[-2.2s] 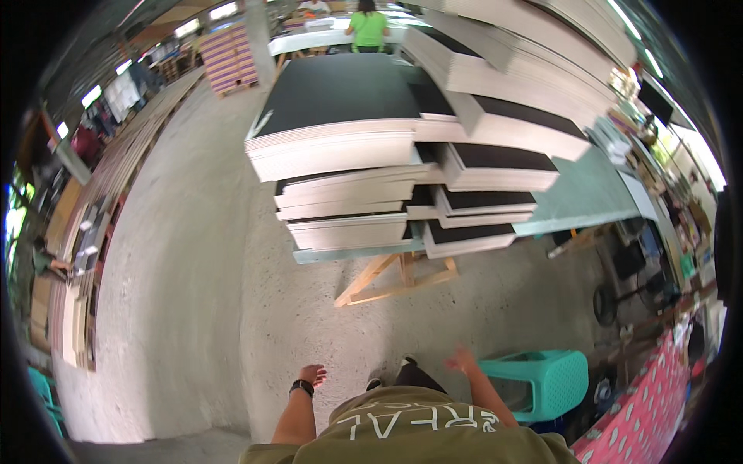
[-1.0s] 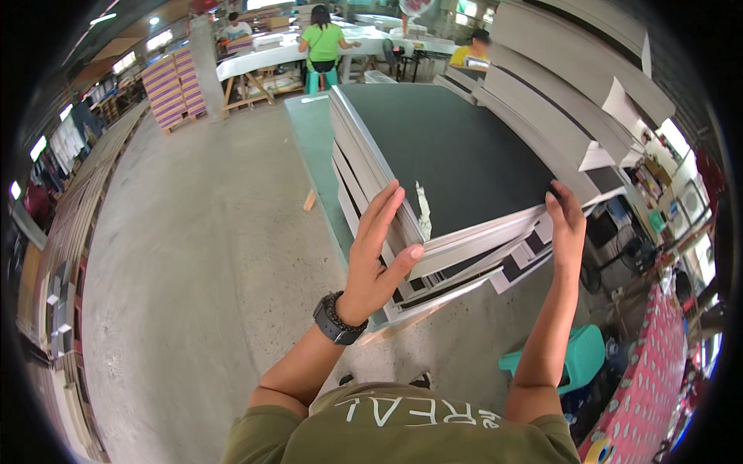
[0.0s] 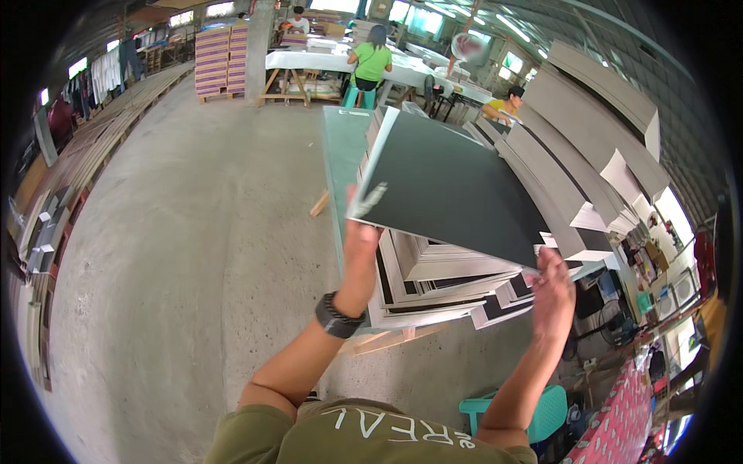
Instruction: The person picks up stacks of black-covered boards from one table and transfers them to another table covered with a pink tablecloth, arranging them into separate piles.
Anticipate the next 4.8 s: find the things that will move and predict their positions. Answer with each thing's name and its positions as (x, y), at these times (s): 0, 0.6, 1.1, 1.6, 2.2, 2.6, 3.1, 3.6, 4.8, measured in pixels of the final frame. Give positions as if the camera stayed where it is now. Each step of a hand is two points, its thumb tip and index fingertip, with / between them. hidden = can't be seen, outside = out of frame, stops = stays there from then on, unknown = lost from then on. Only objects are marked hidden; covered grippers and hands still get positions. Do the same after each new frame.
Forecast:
black board with torn mark and white back: (447, 191) (215, 247) (192, 240) (346, 121) (397, 131) (397, 129) (399, 132) (399, 132) (398, 138)
white-faced board: (380, 139) (170, 187) hidden hidden hidden hidden hidden hidden hidden
left hand: (373, 227)/(353, 189) (131, 302)/(134, 286) (131, 225)/(145, 223) (174, 189)/(184, 195) (224, 211)/(224, 217) (233, 210)/(233, 215) (224, 234)/(223, 237) (242, 219)/(242, 225) (228, 242)/(229, 250)
right hand: (547, 266)/(540, 252) (310, 308)/(295, 302) (262, 247)/(265, 249) (359, 147)/(368, 152) (385, 148)/(382, 152) (378, 149)/(377, 152) (372, 146)/(377, 143) (369, 141)/(382, 140) (408, 155)/(423, 155)

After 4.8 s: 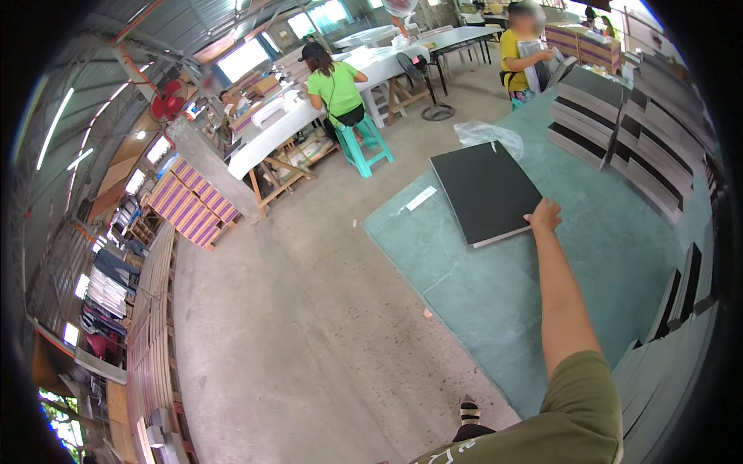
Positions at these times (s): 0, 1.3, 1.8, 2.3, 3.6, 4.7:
black board with torn mark and white back: (486, 191) (501, 164) (571, 340) (513, 393) (516, 403) (509, 416)
left hand: (389, 458)/(392, 457) (401, 463)/(400, 457) (373, 437)/(374, 434) outside (508, 429)/(524, 429) (572, 322)/(562, 292)
right hand: (526, 217)/(544, 204) (542, 191)/(542, 183) (594, 324)/(598, 310) (485, 383)/(504, 362) outside outside

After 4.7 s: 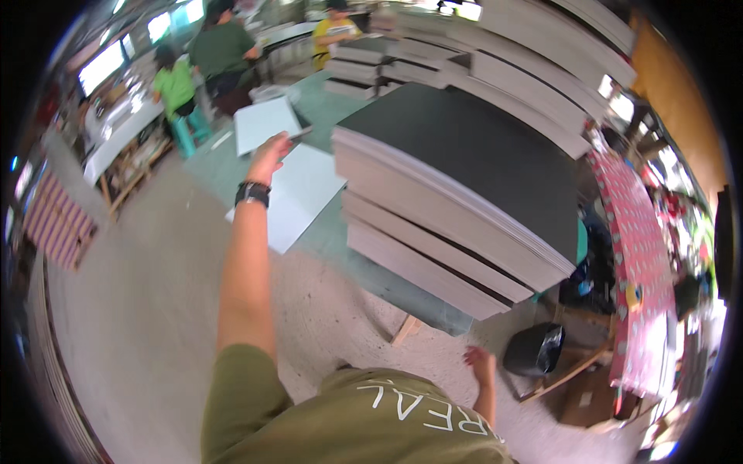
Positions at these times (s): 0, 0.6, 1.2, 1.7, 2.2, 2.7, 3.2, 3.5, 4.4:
thick stack of black boards: (464, 174) (465, 165) (431, 222) (419, 300) (512, 378) (588, 409) (637, 359) (631, 343) (627, 339)
left hand: (279, 139)/(281, 136) (316, 104)/(352, 122) (282, 142)/(307, 154) (282, 276)/(309, 269) (455, 366)/(459, 349) (585, 368)/(579, 369) (633, 331)/(630, 319) (617, 340)/(619, 326) (605, 341)/(597, 329)
right hand: (473, 351)/(468, 346) (578, 259)/(557, 245) (552, 320)/(527, 297) (500, 370)/(498, 348) (549, 442)/(543, 423) outside/(581, 455) (637, 411)/(639, 403) (640, 381)/(644, 366) (646, 372)/(643, 364)

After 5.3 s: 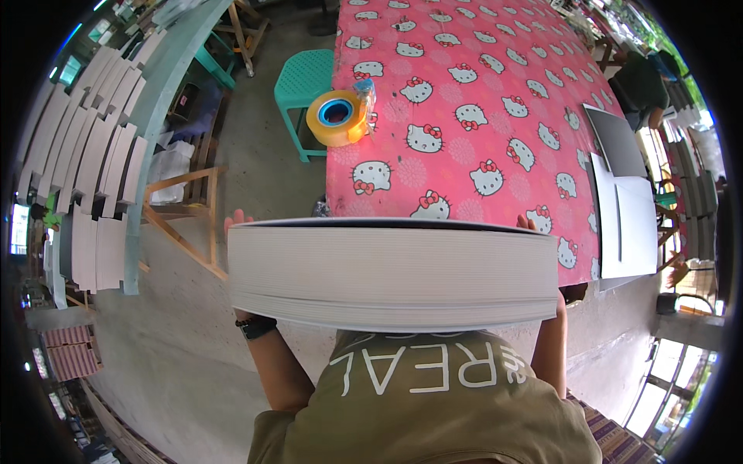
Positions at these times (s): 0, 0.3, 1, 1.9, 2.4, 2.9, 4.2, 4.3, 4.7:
thick stack of black boards: (392, 274) (395, 253) (453, 249) (481, 263) (482, 269) (492, 270) (480, 269) stops
left hand: (234, 243)/(236, 218) (229, 283)/(244, 240) (396, 299)/(403, 176) unknown
right hand: (520, 302)/(534, 221) (518, 310)/(541, 222) (534, 318)/(555, 239) (534, 341)/(553, 296) (543, 341)/(556, 296) (552, 337)/(557, 275) (549, 334)/(554, 282) (549, 333)/(554, 282) (566, 329)/(556, 266)

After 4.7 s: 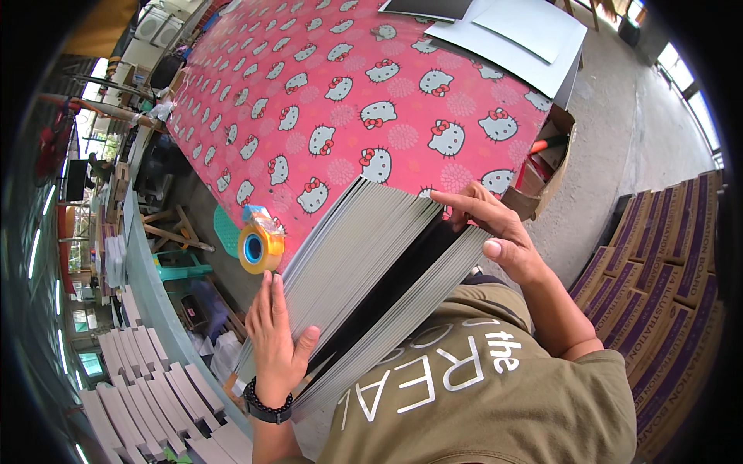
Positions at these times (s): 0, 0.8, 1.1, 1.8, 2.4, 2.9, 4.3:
right hand: (487, 253)/(439, 198) (475, 251)/(436, 198) (480, 251)/(447, 211) (465, 261)/(435, 203) (462, 262)/(431, 197) (467, 264)/(431, 205) (469, 264)/(420, 199)

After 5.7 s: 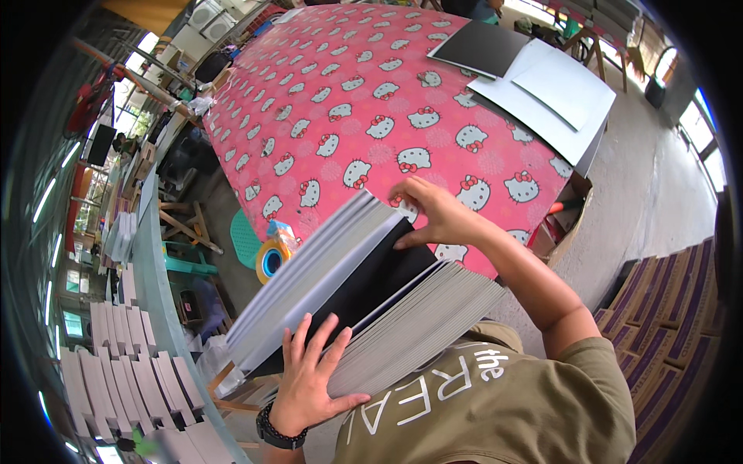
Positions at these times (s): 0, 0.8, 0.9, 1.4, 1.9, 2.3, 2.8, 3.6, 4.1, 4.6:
thick stack of black boards: (401, 331) (382, 343) (380, 347) (359, 361) (337, 345) (353, 344) (379, 345) (361, 326) (333, 243) (340, 241)
thinner stack of black boards: (325, 278) (360, 222) (410, 179) (475, 150) stops
yellow tape roll with dispenser: (274, 258) (274, 258) (274, 258) (274, 258) (281, 249) (355, 126) (409, 81) stops
left hand: (371, 402)/(347, 332) (383, 383)/(346, 338) (385, 383)/(348, 338) (391, 382)/(351, 336) (375, 359)/(340, 319) (376, 364)/(339, 322) (304, 440)/(226, 399) (315, 393)/(282, 376) (269, 270)/(274, 277) (294, 314)/(305, 302)
right hand: (402, 247)/(395, 201) (431, 139)/(446, 125) (496, 109)/(495, 102) (555, 104)/(569, 102) (304, 265)/(277, 264) (361, 145)/(349, 130) (516, 285)/(447, 258) (460, 283)/(439, 240) (367, 180)/(376, 164) (421, 189)/(415, 189)

